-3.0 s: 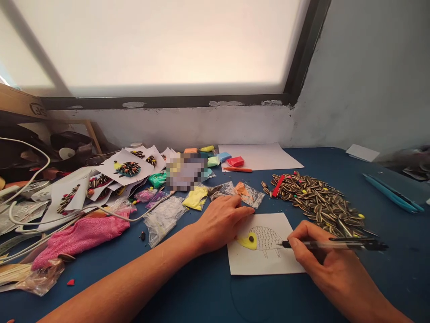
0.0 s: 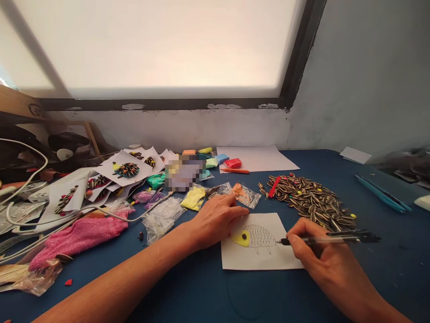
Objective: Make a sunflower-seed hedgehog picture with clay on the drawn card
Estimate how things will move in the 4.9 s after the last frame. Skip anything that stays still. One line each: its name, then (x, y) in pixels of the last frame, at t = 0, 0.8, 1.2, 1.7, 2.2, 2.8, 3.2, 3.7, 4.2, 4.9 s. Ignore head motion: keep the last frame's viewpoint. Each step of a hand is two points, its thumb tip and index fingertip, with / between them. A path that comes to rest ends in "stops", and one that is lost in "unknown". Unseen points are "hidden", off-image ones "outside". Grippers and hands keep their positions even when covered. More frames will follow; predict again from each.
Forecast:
black and clear pen: (328, 239) (322, 241) (329, 241) (319, 246) (317, 246) (321, 245) (318, 244) (322, 242) (321, 243) (325, 238)
right hand: (289, 232)/(295, 251) (286, 236)/(291, 252) (289, 235)/(293, 253) (278, 237)/(281, 254) (278, 238)/(282, 255) (282, 236)/(286, 252) (279, 238)/(284, 254) (285, 236)/(290, 253) (284, 239)/(289, 254) (288, 233)/(292, 250)

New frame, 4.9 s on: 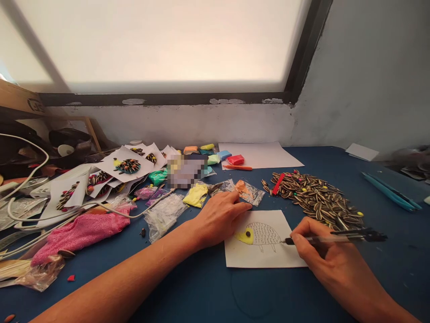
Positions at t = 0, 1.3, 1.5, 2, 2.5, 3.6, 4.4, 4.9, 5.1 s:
black and clear pen: (333, 238) (311, 238) (308, 244) hidden hidden hidden hidden hidden hidden
small plastic bag of orange clay: (249, 192) (249, 192) (249, 192) (249, 192) (249, 192) (249, 192) (251, 192) (269, 189) (268, 188)
left hand: (244, 210)/(251, 208) (239, 207)/(246, 209) (238, 207)/(246, 208) (237, 203)/(248, 204) (235, 212)/(245, 214) (232, 203)/(246, 197) (240, 189)/(241, 196) (259, 183)/(268, 178) (268, 177)/(264, 175)
right hand: (294, 232)/(298, 249) (321, 223)/(289, 213) (321, 220)/(297, 211) (311, 224)/(295, 216) (309, 224)/(292, 217) (301, 231)/(290, 227) (294, 212)/(289, 217) (276, 183)/(269, 202) (278, 187)/(272, 207)

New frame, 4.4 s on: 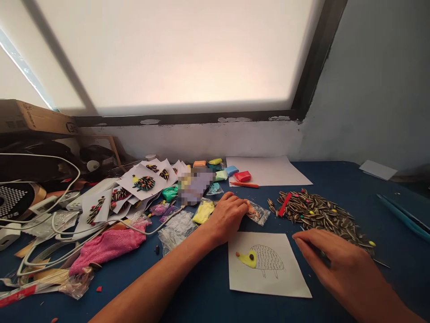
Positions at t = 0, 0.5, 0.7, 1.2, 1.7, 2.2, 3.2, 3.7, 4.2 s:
small plastic bag of orange clay: (256, 213) (272, 216) (271, 215) (267, 222) (272, 215) (261, 204) hidden hidden hidden
small plastic bag of black clay: (227, 207) (227, 207) (227, 207) (227, 207) (227, 207) (231, 206) (259, 211) (258, 214) (258, 215)
left hand: (245, 209)/(246, 215) (262, 210)/(271, 205) (270, 206)/(267, 199) (270, 224)/(269, 221) (219, 201)/(225, 202) (216, 208)/(226, 205) (261, 220)/(258, 204) (249, 219)/(256, 207) (249, 220)/(264, 199)
right hand: (296, 241)/(291, 244) (278, 212)/(272, 227) (279, 217)/(275, 234) (279, 220)/(276, 231) (276, 211)/(271, 212) (270, 209)/(269, 190) (272, 207)/(271, 224) (268, 218)/(268, 227) (270, 215)/(270, 226)

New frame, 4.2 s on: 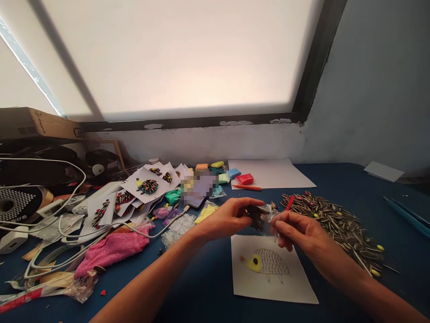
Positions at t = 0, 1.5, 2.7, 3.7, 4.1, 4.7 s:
small plastic bag of black clay: (261, 218) (266, 226) (271, 232) (263, 233) (262, 236) (261, 230)
left hand: (253, 223)/(267, 202) (270, 206)/(266, 218) (276, 222)/(269, 223) (265, 213)/(263, 222) (271, 216)/(260, 220) (266, 210)/(265, 218)
right hand: (274, 218)/(274, 230) (277, 218)/(287, 229) (271, 226)/(263, 225) (273, 231)/(258, 236) (276, 230)/(261, 236) (274, 231)/(258, 225)

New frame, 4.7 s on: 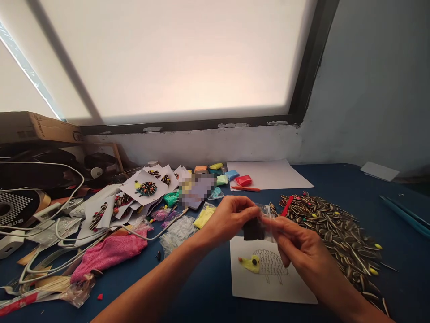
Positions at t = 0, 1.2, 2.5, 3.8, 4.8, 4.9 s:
left hand: (263, 209)/(263, 218) (265, 210)/(266, 205) (261, 229)/(272, 210) (272, 214)/(261, 221) (268, 204)/(272, 206) (265, 207)/(270, 203)
right hand: (272, 230)/(256, 225) (273, 219)/(264, 230) (269, 223)/(259, 218) (269, 225)/(257, 221) (269, 224)/(257, 213) (267, 225)/(254, 215)

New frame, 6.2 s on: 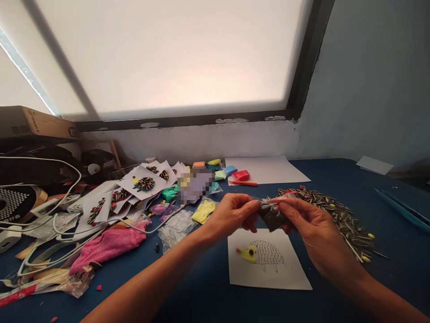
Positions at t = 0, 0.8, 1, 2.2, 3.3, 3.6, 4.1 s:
small plastic bag of black clay: (273, 215) (265, 214) (262, 215) (259, 215) (257, 215) (260, 213) (263, 215)
left hand: (267, 200)/(260, 216) (259, 198)/(254, 209) (254, 197)/(250, 208) (253, 196)/(244, 208) (254, 197)/(247, 212) (251, 192)/(247, 207) (253, 195)/(249, 211)
right hand: (278, 204)/(269, 203) (271, 209)/(264, 208) (268, 211)/(259, 211) (267, 213)/(259, 214) (264, 216)/(252, 206) (266, 216)/(257, 211) (266, 216)/(259, 211)

